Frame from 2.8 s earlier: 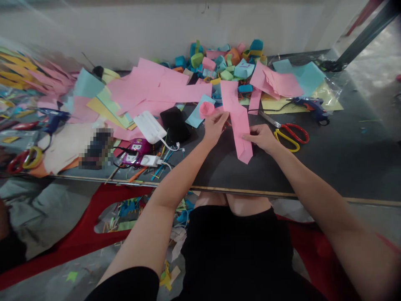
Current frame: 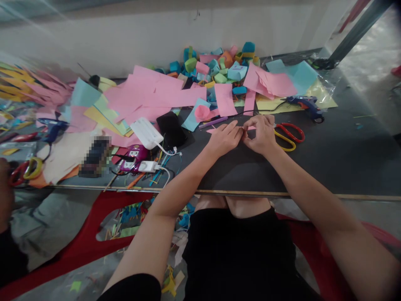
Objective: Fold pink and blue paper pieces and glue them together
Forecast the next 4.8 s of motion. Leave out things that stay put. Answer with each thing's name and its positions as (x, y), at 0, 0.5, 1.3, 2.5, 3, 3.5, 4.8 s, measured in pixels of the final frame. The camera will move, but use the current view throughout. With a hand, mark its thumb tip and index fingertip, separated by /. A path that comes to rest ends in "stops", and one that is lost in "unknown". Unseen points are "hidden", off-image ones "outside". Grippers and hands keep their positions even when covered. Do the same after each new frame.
folded pink paper strip with pointed ends: (242, 128) (243, 129) (235, 121) (239, 128) (241, 131) (242, 131) (237, 120)
left hand: (239, 131)/(242, 133) (237, 129)/(241, 131) (229, 119)/(231, 121) (232, 130)/(239, 128) (236, 131)/(236, 133) (239, 133)/(240, 134) (228, 124)/(231, 123)

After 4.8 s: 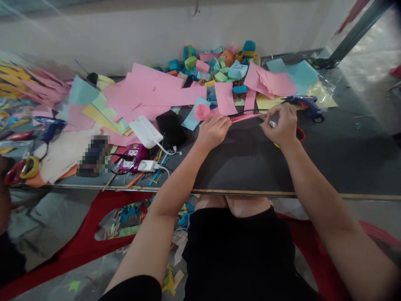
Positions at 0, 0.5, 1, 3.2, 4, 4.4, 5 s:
folded pink paper strip with pointed ends: (237, 120) (246, 118) (241, 124) (244, 138) stops
left hand: (228, 124)/(231, 122) (241, 128)/(239, 129) (237, 121)/(234, 125) (244, 128)/(235, 134) (243, 129)/(236, 134) (245, 128)/(236, 133) (243, 125)/(235, 132)
right hand: (264, 120)/(265, 117) (246, 118)/(244, 128) (239, 124)/(240, 130) unknown

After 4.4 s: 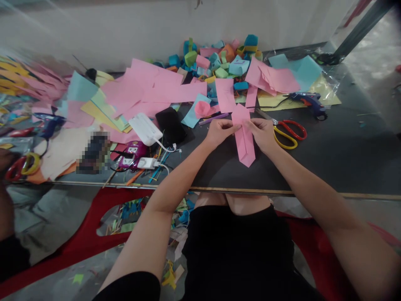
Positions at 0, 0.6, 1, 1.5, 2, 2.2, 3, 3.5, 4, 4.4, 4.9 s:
folded pink paper strip with pointed ends: (243, 135) (243, 135) (244, 135) (242, 134) (237, 129) (236, 129) (239, 123) (236, 121) (240, 116) (230, 113) (226, 116)
left hand: (246, 126)/(237, 130) (243, 122)/(236, 130) (243, 123)/(237, 130) (246, 129)/(242, 128) (240, 119)/(232, 126) (237, 116)/(231, 125) (238, 123)/(232, 132) (240, 119)/(231, 133) (243, 119)/(246, 122) (241, 114)/(243, 115) (226, 111)/(231, 107)
right hand: (242, 119)/(243, 129) (240, 120)/(242, 128) (240, 121)/(241, 127) (239, 121)/(242, 128) (233, 129)/(247, 138) (231, 133)/(242, 140) (237, 126)/(247, 137) (237, 131)/(235, 124) (233, 140)/(239, 110) (233, 135)/(239, 105) (230, 130)/(233, 139)

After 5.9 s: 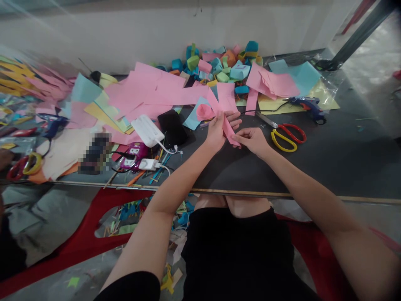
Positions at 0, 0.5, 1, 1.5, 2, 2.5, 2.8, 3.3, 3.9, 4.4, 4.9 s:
folded pink paper strip with pointed ends: (224, 120) (242, 127) (237, 124) (242, 128) (242, 129) (239, 128) (238, 127) (236, 124) (238, 123) (240, 128) (241, 130)
left hand: (220, 107)/(231, 107) (235, 128)/(240, 126) (228, 126)/(235, 120) (237, 130)/(237, 132) (235, 130)/(238, 130) (233, 128)/(235, 126) (232, 127)/(233, 126) (226, 125)/(232, 121) (231, 123)/(230, 121) (235, 128)/(234, 130) (236, 129)/(237, 127)
right hand: (230, 135)/(233, 139) (238, 128)/(243, 129) (244, 126)/(247, 116) (243, 131)/(240, 124) (244, 131)/(242, 126) (252, 129)/(249, 121) (255, 128)/(253, 121) (259, 125)/(261, 113) (252, 121)/(243, 123) (243, 131)/(239, 127) (246, 131)/(245, 129)

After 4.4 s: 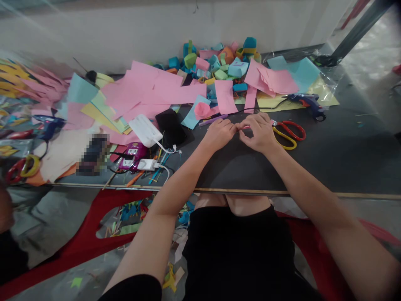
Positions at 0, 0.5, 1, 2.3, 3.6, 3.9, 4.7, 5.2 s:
folded pink paper strip with pointed ends: (239, 126) (240, 128) (237, 126) (241, 130) (236, 121) (235, 120) (224, 112) (228, 121)
left hand: (234, 127)/(233, 128) (235, 128)/(235, 126) (233, 126)/(232, 122) (230, 129)/(242, 123) (241, 119)/(236, 127) (238, 118)/(233, 128) (227, 108)/(225, 120) (231, 113)/(228, 120)
right hand: (242, 129)/(238, 126) (245, 129)/(244, 127) (252, 126)/(249, 121) (244, 128)/(242, 129) (239, 125)/(243, 128) (243, 128)/(251, 122) (246, 128)/(254, 120) (248, 123)/(251, 111)

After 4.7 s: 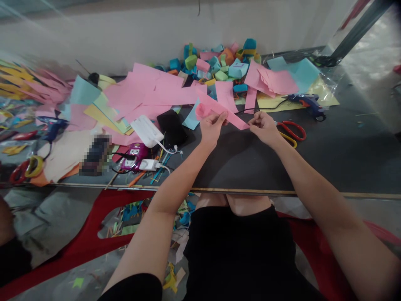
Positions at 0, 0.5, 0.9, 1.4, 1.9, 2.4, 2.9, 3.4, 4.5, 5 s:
folded pink paper strip with pointed ends: (224, 113) (229, 121) (237, 126) (234, 122) (231, 122) (235, 127) (236, 126) (237, 127) (232, 122) (239, 123)
left hand: (228, 109)/(226, 121) (232, 113)/(229, 120) (235, 122)/(238, 121) (230, 110)/(227, 117) (220, 108)/(221, 106) (237, 125)/(240, 125) (237, 126)/(240, 126) (237, 125)/(239, 126) (231, 122)/(233, 121) (237, 119)/(237, 123)
right hand: (246, 128)/(255, 120) (248, 123)/(252, 112) (245, 127)/(247, 124) (239, 137)/(244, 125) (239, 134)/(245, 124) (246, 128)/(249, 121) (253, 127)/(255, 121) (252, 129)/(253, 121) (261, 124)/(262, 116) (247, 122)/(247, 118)

